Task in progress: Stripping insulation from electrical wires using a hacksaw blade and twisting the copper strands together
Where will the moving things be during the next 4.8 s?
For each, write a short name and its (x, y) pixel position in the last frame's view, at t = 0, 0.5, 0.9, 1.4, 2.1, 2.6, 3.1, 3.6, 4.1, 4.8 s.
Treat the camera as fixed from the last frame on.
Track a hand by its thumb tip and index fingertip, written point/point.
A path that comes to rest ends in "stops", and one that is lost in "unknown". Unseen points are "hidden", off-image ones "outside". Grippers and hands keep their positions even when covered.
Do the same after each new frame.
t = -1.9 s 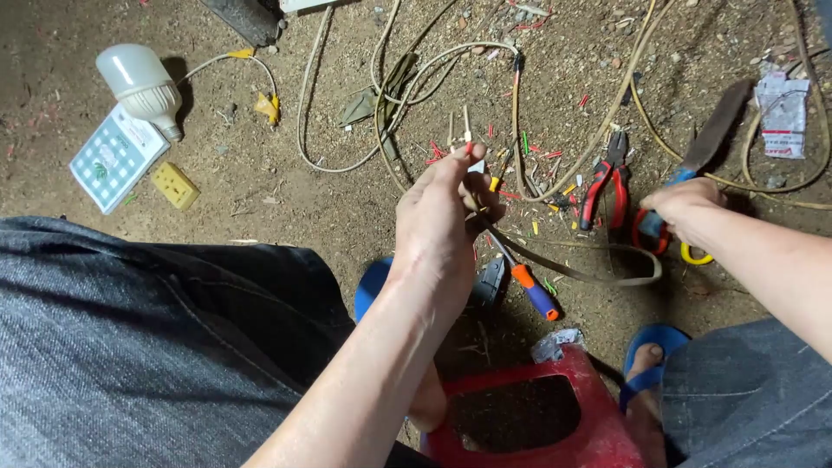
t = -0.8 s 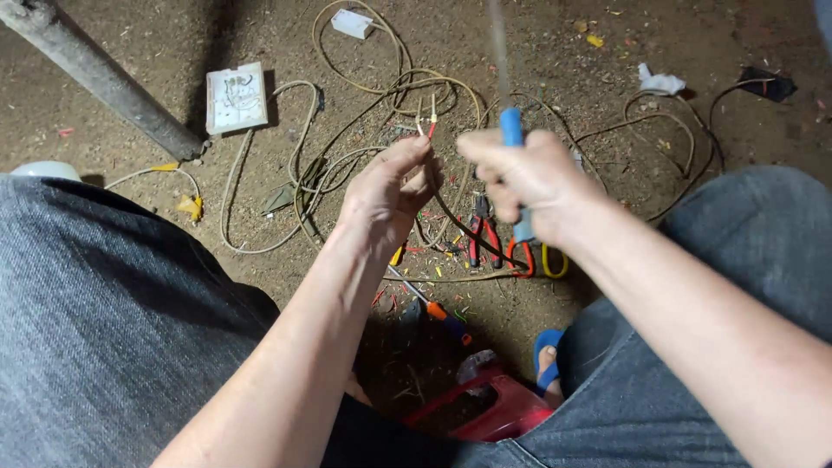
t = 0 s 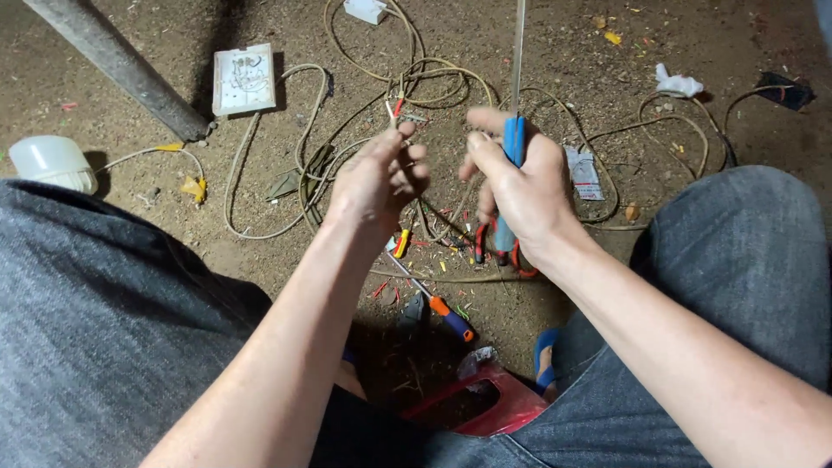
blue-handled blade: (515, 127) (487, 180) (473, 211) (473, 212) (479, 212) (474, 215) (468, 207) (464, 189) (464, 181) (460, 178)
beige cable with red and white wire ends: (413, 189) (429, 212) (434, 222) (430, 222) (431, 221) (414, 234) (414, 232) stops
left hand: (398, 130)/(413, 126) (435, 149)/(452, 153) (450, 151)/(463, 155) (446, 154)/(463, 162) (464, 150)/(468, 171) (449, 164)/(454, 185) (440, 148)/(449, 184) (430, 142)/(449, 179) (429, 142)/(453, 178) (421, 140)/(449, 169)
right hand: (474, 141)/(472, 123) (473, 131)/(460, 160) (442, 169)/(468, 156) (440, 171)/(461, 154) (451, 179)/(469, 155) (445, 181)/(458, 159) (437, 175)/(453, 154) (435, 170)/(454, 145) (438, 172)/(458, 149) (435, 172)/(445, 141)

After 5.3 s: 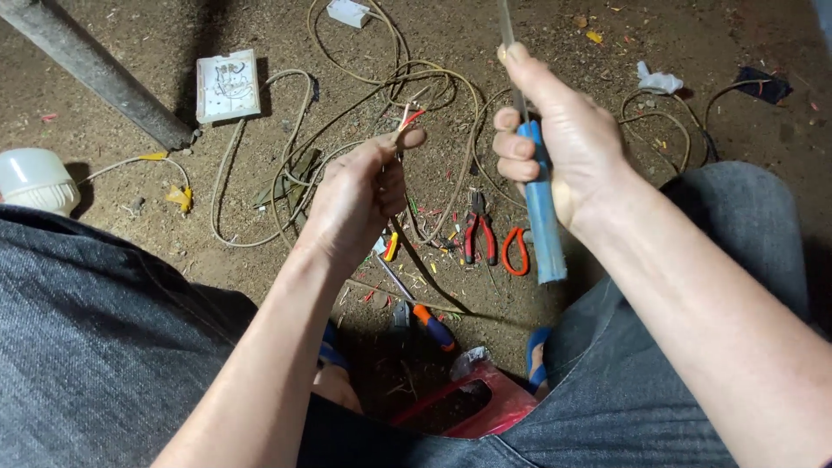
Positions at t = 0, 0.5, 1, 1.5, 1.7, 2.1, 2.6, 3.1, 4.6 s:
blue-handled blade: (528, 130) (459, 179) (522, 205) (488, 141) (465, 142) (455, 143) (452, 139) (447, 144) (491, 136)
beige cable with red and white wire ends: (394, 218) (390, 215) (402, 215) (417, 206) (408, 202) (406, 205) (401, 208) (407, 201) (403, 201)
left hand: (388, 150)/(422, 138) (391, 139)/(416, 146) (394, 138)/(417, 134) (427, 137)/(429, 138) (420, 127)/(417, 139) (405, 137)/(410, 143) (410, 129)/(404, 167) (382, 140)/(409, 177) (381, 144)/(389, 143)
right hand: (503, 51)/(506, 70) (430, 129)/(431, 134) (498, 163)/(511, 179) (429, 122)/(451, 139) (413, 148)/(432, 156) (405, 152)/(423, 159) (414, 147)/(425, 154) (407, 142)/(406, 165) (449, 121)/(455, 140)

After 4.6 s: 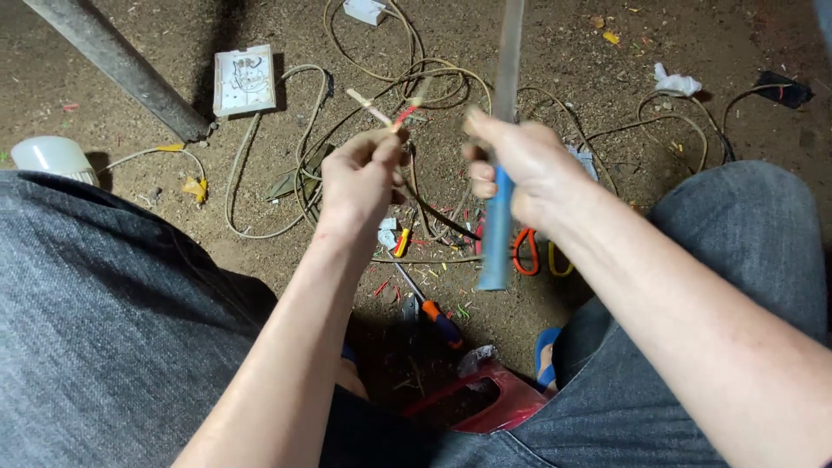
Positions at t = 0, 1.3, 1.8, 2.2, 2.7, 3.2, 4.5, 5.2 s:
blue-handled blade: (504, 130) (516, 260) stops
beige cable with red and white wire ends: (413, 195) (426, 205) (410, 211) (409, 211) (416, 221) (409, 216) (402, 209) (403, 207)
left hand: (393, 137)/(402, 137) (396, 146)/(411, 159) (401, 125)/(395, 179) (400, 166)/(404, 198) (398, 155)/(421, 196) (371, 142)/(406, 174) (396, 154)/(400, 173) (390, 143)/(397, 166)
right hand: (462, 115)/(467, 135) (485, 116)/(487, 128) (420, 168)/(431, 153) (410, 147)/(431, 172) (407, 147)/(415, 192) (416, 133)/(400, 172) (413, 142)/(403, 174) (404, 139)/(404, 157)

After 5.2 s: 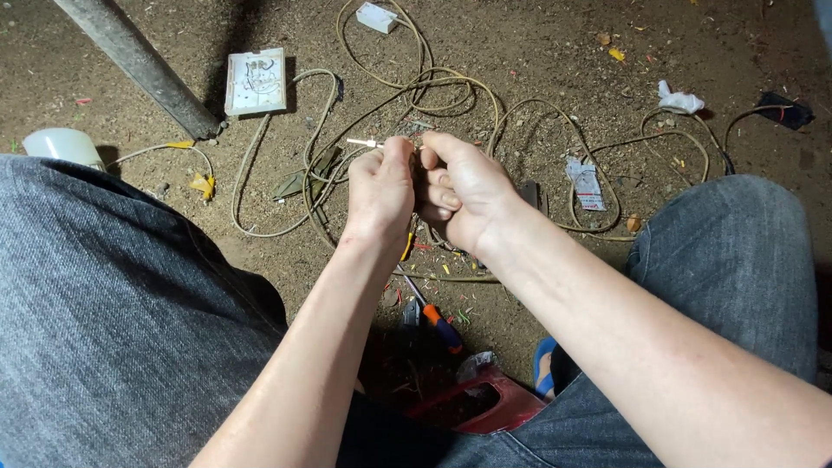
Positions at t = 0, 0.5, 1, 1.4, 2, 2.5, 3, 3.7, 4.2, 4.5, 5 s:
blue-handled blade: (530, 198) (530, 198) (530, 198) (530, 198) (530, 198) (530, 198) (530, 198) (530, 198) (530, 198) (530, 198) (516, 179)
beige cable with red and white wire ends: (417, 208) (425, 199) (435, 197) (423, 198) (423, 204) (428, 206) (430, 211) (427, 216) (418, 225) (402, 218) (393, 205)
left hand: (407, 145)/(413, 168) (405, 121)/(425, 149) (431, 133)/(436, 129) (428, 124)/(432, 128) (433, 145)/(442, 146) (443, 150)/(443, 149) (455, 136)/(454, 146) (442, 136)/(445, 148) (426, 152)/(424, 166) (389, 155)/(385, 163) (382, 152)/(384, 159)
right hand: (422, 142)/(422, 159) (441, 134)/(449, 156) (444, 115)/(445, 138) (441, 114)/(451, 122) (454, 122)/(451, 134) (441, 113)/(446, 136) (437, 112)/(438, 134) (432, 116)/(444, 132) (436, 119)/(437, 134) (524, 226)/(538, 231) (509, 268)/(525, 270)

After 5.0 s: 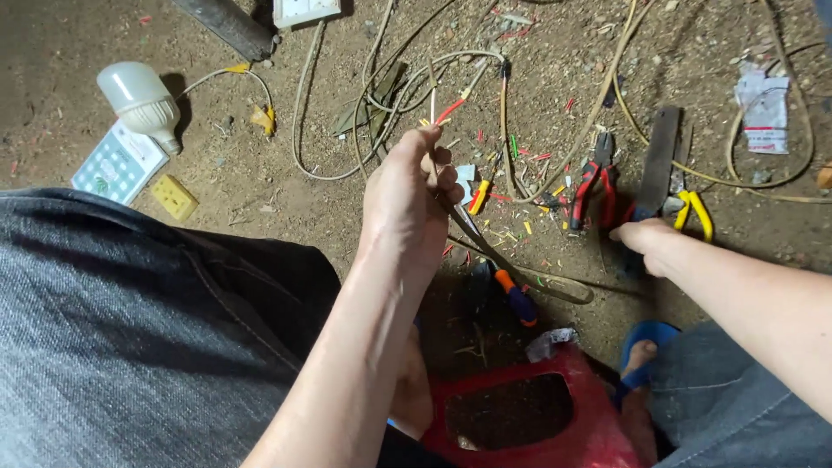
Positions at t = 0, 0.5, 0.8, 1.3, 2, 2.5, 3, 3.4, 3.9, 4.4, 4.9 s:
blue-handled blade: (653, 189) (685, 215) hidden outside (570, 177) (491, 252) (510, 256) (512, 264) (513, 265) (511, 262) (503, 250)
beige cable with red and white wire ends: (449, 208) (447, 221) (436, 225) (424, 235) (453, 218) (463, 256) (428, 291) (413, 281) (406, 280) (415, 284) (428, 278)
left hand: (433, 133)/(438, 136) (424, 130)/(427, 138) (417, 139)/(418, 149) (400, 149)/(409, 149) (434, 138)/(456, 132) (452, 149)/(476, 158) (454, 168)/(485, 185) (465, 169)/(484, 203) (454, 177)/(480, 216) (461, 190)/(472, 217) (455, 166)/(485, 193)
right hand: (610, 233)/(631, 233) (638, 217)/(631, 206) (678, 188)/(707, 157) outside (525, 206)/(490, 159) (439, 258)/(483, 171) (450, 240)/(478, 155) (464, 243)/(479, 167) (462, 245)/(480, 181) (453, 247)/(470, 190) (448, 226)/(476, 167)

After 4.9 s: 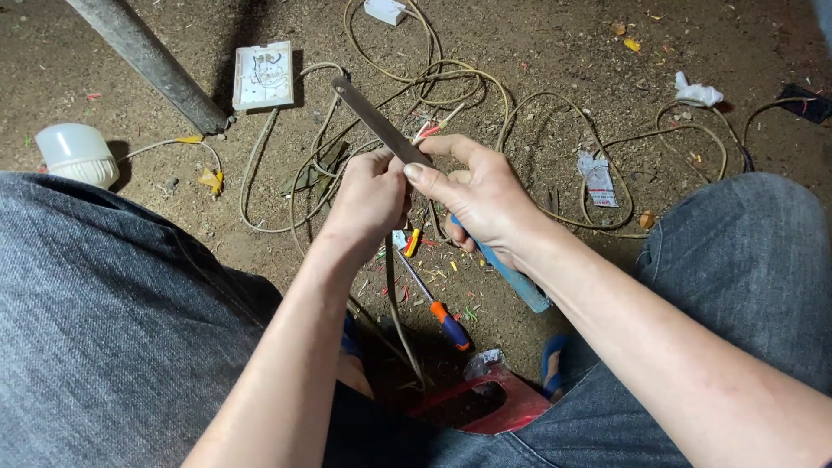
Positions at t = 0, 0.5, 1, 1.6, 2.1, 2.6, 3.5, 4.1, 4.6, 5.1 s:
blue-handled blade: (442, 198) (439, 195) (445, 201) (446, 204) (447, 205) (445, 205) (482, 154) (484, 156) (479, 192) (487, 189)
beige cable with red and white wire ends: (389, 239) (346, 265) (345, 259) (350, 263) (355, 264) (356, 265) (412, 219) (418, 239) (420, 238) (409, 252)
left hand: (407, 153)/(427, 174) (400, 149)/(412, 178) (395, 168)/(411, 181) (402, 175)/(411, 187) (411, 177)/(412, 189) (415, 175)/(407, 189) (426, 148)/(444, 161) (443, 149)/(455, 160) (428, 147)/(443, 151) (426, 144)/(441, 148)
right hand: (408, 170)/(421, 152) (406, 167)/(428, 144) (413, 185)/(420, 163) (417, 188)/(425, 175) (415, 190)/(426, 179) (416, 187)/(428, 180) (433, 133)/(444, 142) (437, 140)/(448, 148) (444, 141)/(452, 153) (448, 135)/(463, 159)

